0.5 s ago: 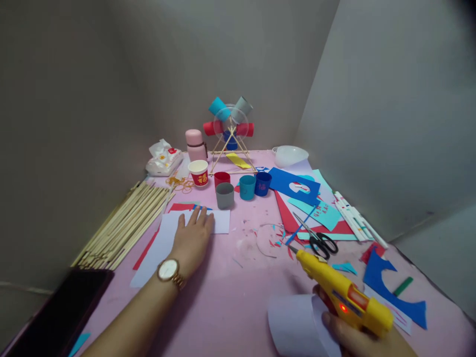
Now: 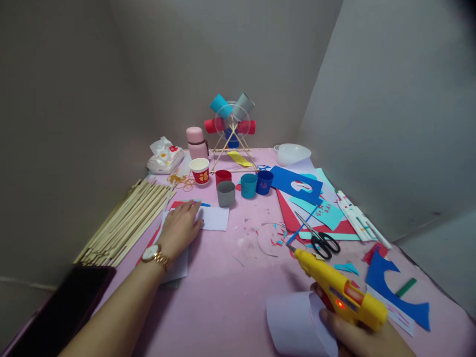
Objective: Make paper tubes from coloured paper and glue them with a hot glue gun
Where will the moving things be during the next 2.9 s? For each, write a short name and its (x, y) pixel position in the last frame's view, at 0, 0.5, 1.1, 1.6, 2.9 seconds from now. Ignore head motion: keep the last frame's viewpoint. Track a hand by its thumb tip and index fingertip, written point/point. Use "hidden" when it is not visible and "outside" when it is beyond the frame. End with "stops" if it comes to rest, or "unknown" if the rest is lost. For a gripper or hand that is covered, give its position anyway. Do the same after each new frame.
yellow hot glue gun: hidden (348, 290) (336, 298) (281, 291) (301, 286)
lavender paper tube: hidden (305, 325) (295, 341) (255, 324) (247, 338)
small lavender paper rectangle: (206, 217) (218, 235) (255, 317) (241, 340) (241, 340)
left hand: (206, 221)/(205, 208) (209, 225)/(208, 226) (241, 295)/(248, 286) (249, 356)/(246, 285) outside/(237, 288)

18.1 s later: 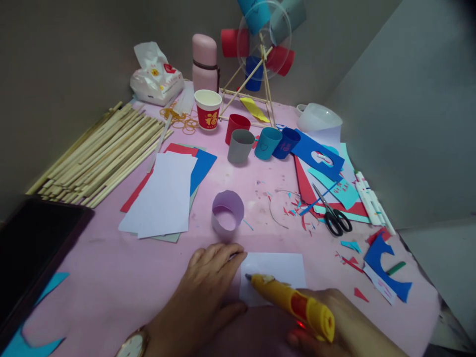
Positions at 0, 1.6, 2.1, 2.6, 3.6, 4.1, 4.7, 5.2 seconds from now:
yellow hot glue gun: (292, 299) hidden hidden (309, 294) hidden hidden (314, 303) (313, 283)

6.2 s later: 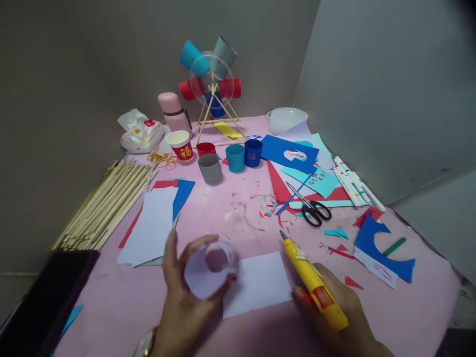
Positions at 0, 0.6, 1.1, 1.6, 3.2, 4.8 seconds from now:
yellow hot glue gun: (314, 284) (319, 274) (321, 274) (320, 273) (285, 299) hidden
lavender paper tube: (210, 269) (242, 302) (243, 299) (234, 293) (198, 228) (198, 228)
left hand: (224, 267)/(170, 231) (250, 307)/(215, 258) (251, 305)/(221, 257) (242, 294)/(205, 247) (227, 310)/(232, 270) (228, 309)/(231, 270)
right hand: (299, 283)/(303, 286) (299, 279)/(305, 285) (300, 282)/(304, 284) (299, 280)/(299, 276) (277, 328)/(281, 337) unknown

